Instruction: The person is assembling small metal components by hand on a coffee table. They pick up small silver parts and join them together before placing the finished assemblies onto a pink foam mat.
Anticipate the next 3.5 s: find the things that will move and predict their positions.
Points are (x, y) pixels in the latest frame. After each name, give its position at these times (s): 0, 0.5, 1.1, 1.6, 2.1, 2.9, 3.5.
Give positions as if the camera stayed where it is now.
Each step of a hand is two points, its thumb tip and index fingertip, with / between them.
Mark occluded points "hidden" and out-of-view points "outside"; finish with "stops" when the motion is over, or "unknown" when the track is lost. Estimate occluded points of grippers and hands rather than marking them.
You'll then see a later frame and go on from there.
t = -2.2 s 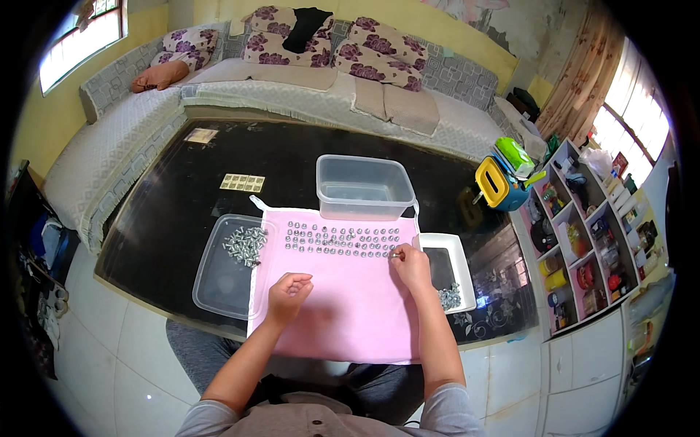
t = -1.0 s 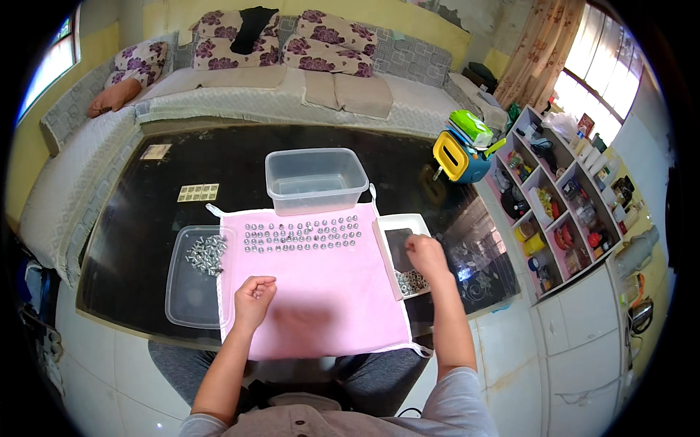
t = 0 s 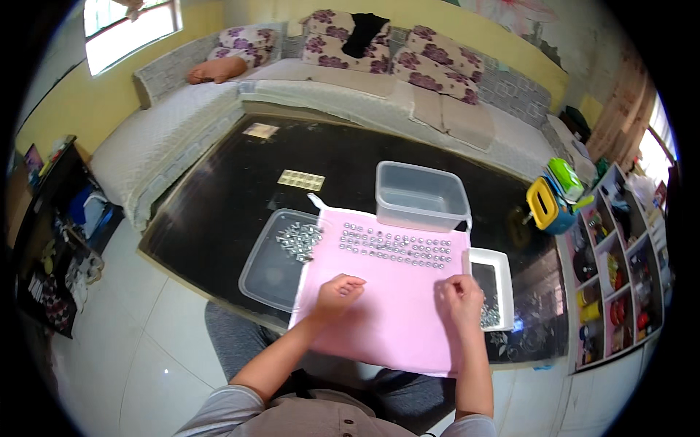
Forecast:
small silver nut: (446, 282) (402, 297) (407, 297) (374, 288) stops
small silver bolt: hidden (288, 250) (284, 250) (368, 287) stops
left hand: (361, 290)/(362, 284) (292, 259)/(289, 248) (287, 254)/(285, 251) (366, 292)/(366, 288) stops
right hand: (450, 284)/(451, 284) (405, 302)/(405, 299) (407, 302)/(410, 298) (380, 289)/(379, 284) (375, 290)/(373, 285) (374, 288)/(373, 284) (371, 282)/(370, 293)

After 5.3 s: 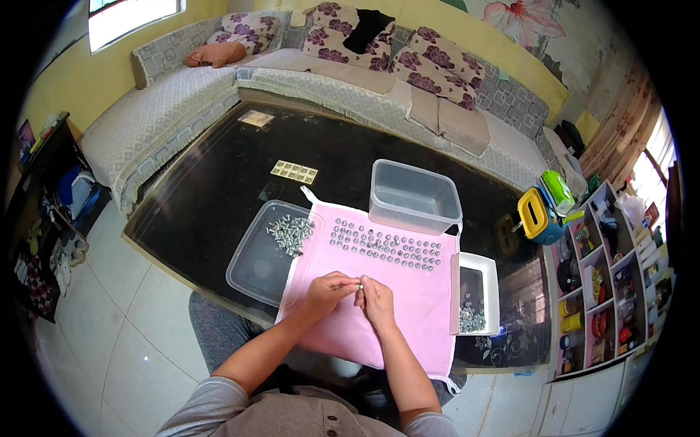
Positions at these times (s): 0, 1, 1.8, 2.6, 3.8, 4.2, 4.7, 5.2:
small silver nut: (361, 286) (358, 285) (359, 285) (360, 286) (391, 280) (438, 268) stops
small silver bolt: (359, 286) (356, 285) (356, 285) (358, 286) (390, 280) (438, 268) stops
right hand: (363, 279)/(357, 290) (367, 277)/(357, 288) (363, 277)/(355, 290) (365, 279)/(356, 293) (388, 281)/(387, 282) (440, 270)/(441, 267) (447, 272)/(448, 271) (466, 294)/(469, 292)

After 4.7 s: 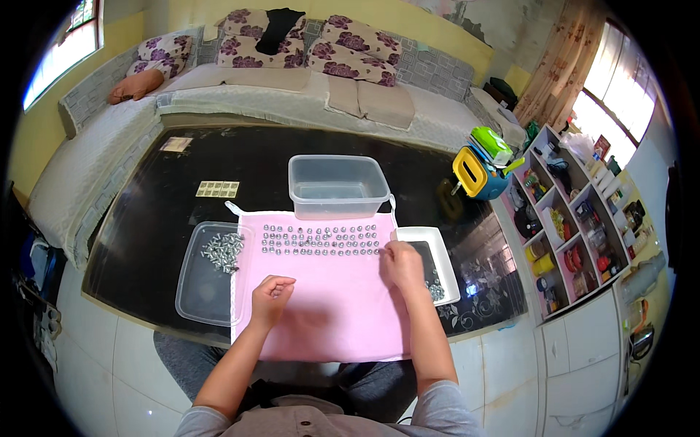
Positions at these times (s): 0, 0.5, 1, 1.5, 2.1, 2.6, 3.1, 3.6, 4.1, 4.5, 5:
small silver nut: hidden hidden (335, 277) (327, 285) (310, 287) (298, 288) stops
small silver bolt: hidden hidden hidden (206, 251) (267, 277) (294, 289) stops
left hand: (291, 288)/(293, 283) (291, 287)/(293, 283) (294, 289)/(296, 283) (203, 257)/(204, 247) (266, 280)/(266, 276) (293, 292)/(294, 287) stops
right hand: (391, 251)/(392, 250) (419, 267)/(422, 265) (343, 279)/(341, 277) (330, 291)/(331, 287) (314, 290)/(314, 288) (301, 291)/(300, 287) (301, 291)/(299, 287) (298, 286)/(302, 295) stops

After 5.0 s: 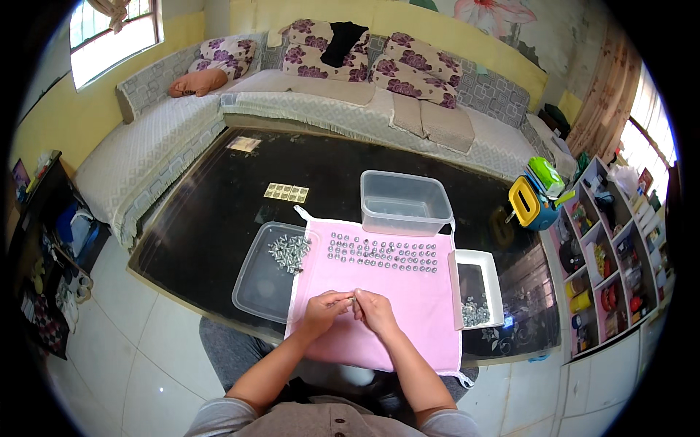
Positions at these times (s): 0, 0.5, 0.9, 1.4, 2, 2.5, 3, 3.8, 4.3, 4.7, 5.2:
small silver nut: (354, 297) (353, 298) (354, 298) (353, 298) (354, 300) (351, 299) (354, 300) (353, 301) (351, 276) (325, 261) (327, 262)
small silver bolt: (352, 298) (351, 298) (351, 298) (351, 298) (351, 300) (350, 300) (353, 300) (352, 301) (350, 276) (325, 261) (327, 262)
left hand: (348, 301)/(352, 294) (348, 302)/(351, 295) (349, 302)/(352, 294) (350, 303)/(353, 294) (349, 303)/(351, 296) (349, 304)/(351, 298) (350, 304)/(352, 298) (350, 305)/(352, 299) (328, 332)/(331, 324) (313, 338)/(315, 332) (287, 272)/(286, 261)
right hand: (355, 295)/(355, 303) (358, 290)/(354, 301) (359, 289)/(353, 300) (359, 290)/(353, 303) (357, 291)/(352, 303) (356, 292)/(351, 307) (357, 292)/(354, 309) (355, 295)/(351, 306) (351, 280)/(353, 277) (330, 263)/(329, 261) (352, 294)/(351, 289)

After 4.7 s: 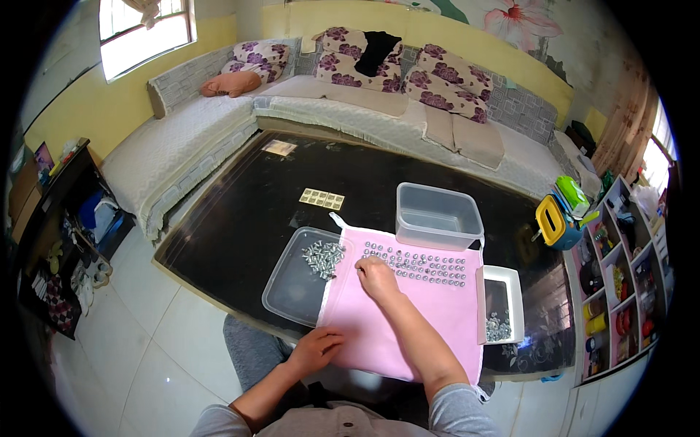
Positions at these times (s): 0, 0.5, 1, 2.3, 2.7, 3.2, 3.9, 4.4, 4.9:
small silver bolt: hidden hidden (312, 275) (375, 311) stops
small silver nut: hidden hidden hidden (492, 317) (493, 307) (401, 311) (401, 315) (402, 306) (381, 308)
left hand: (340, 344)/(342, 338) (319, 277)/(319, 267) (312, 284)/(312, 274) (371, 309)/(374, 305) stops
right hand: (361, 271)/(361, 269) (381, 303)/(381, 298) (395, 317)/(394, 312) (496, 316)/(498, 308) (492, 304)/(494, 302) (406, 311)/(406, 307) (403, 317)/(406, 315) (405, 307)/(406, 304) (385, 311)/(384, 307)

